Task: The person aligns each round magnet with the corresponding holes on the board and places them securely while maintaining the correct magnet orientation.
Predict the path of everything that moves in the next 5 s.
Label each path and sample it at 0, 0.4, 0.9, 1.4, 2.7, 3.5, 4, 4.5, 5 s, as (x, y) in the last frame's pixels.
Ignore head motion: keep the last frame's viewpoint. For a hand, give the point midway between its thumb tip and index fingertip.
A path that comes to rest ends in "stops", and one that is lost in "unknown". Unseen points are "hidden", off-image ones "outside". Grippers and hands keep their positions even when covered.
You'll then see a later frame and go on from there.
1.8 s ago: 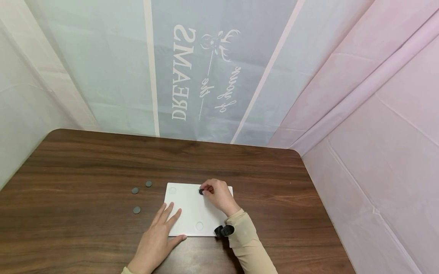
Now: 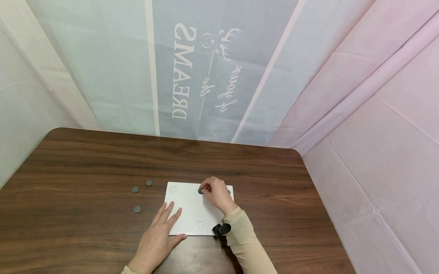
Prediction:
right hand: (205, 191) (205, 191) (205, 192) (206, 195) (222, 209) (228, 217) (227, 225) stops

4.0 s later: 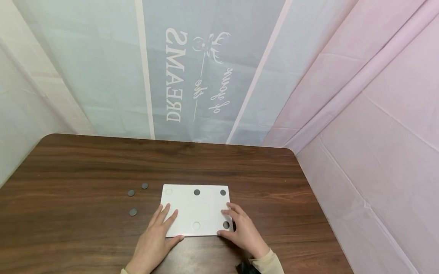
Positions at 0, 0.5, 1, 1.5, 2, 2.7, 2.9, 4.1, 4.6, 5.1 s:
left hand: (183, 227) (182, 226) (182, 226) (182, 226) (178, 223) (170, 219) (166, 217) (154, 198) stops

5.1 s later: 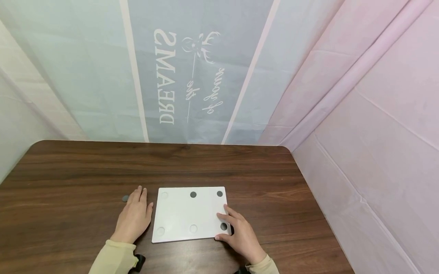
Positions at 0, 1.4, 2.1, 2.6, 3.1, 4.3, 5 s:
left hand: (148, 199) (149, 203) (152, 201) (156, 198) (162, 196) (166, 195) (167, 196)

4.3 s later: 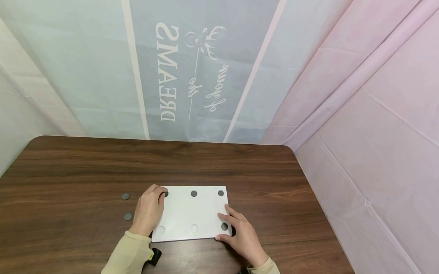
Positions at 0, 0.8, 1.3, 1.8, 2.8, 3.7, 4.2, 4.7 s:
left hand: (167, 195) (167, 195) (166, 196) (166, 196) (162, 196) (149, 198) (145, 198) (139, 198)

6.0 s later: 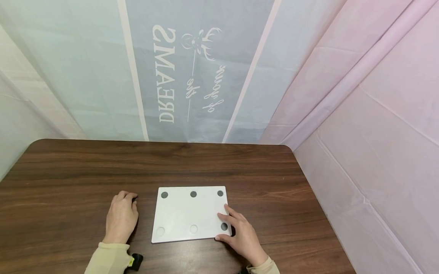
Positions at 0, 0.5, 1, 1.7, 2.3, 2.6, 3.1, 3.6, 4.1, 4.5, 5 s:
round dark gray magnet: hidden (135, 200) (136, 200) (141, 204) (146, 207) (150, 211) (154, 214) (156, 218) (160, 223) (162, 227) (162, 228)
left hand: (135, 201) (137, 201) (137, 203) (142, 204) (146, 210) (151, 212) (155, 218) (156, 221) (160, 226) (162, 230) (163, 232)

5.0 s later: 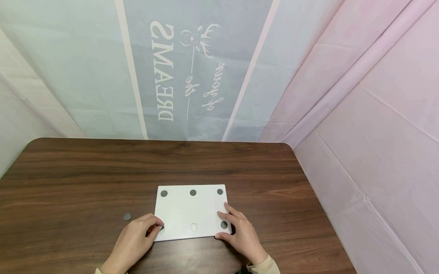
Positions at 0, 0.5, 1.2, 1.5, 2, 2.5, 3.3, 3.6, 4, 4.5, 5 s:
left hand: (162, 231) (162, 232) (162, 232) (162, 233) (163, 233) (163, 231) (150, 221) (144, 217) (134, 214) (133, 216) (132, 218)

